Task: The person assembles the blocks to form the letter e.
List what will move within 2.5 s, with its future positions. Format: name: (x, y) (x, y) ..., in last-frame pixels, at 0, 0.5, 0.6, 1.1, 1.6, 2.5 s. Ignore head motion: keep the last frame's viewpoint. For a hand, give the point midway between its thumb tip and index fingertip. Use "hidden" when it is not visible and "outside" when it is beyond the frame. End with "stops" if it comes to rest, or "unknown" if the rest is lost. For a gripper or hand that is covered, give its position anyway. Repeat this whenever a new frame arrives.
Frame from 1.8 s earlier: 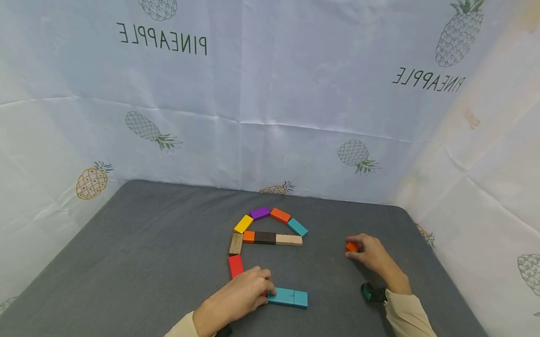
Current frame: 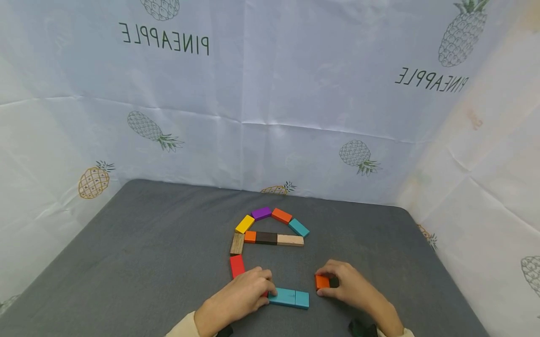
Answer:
small orange block: (322, 282) (316, 292) (316, 292) (314, 295) (315, 299) (315, 300)
right hand: (315, 288) (308, 299) (307, 300) (305, 305) (304, 307) (301, 310)

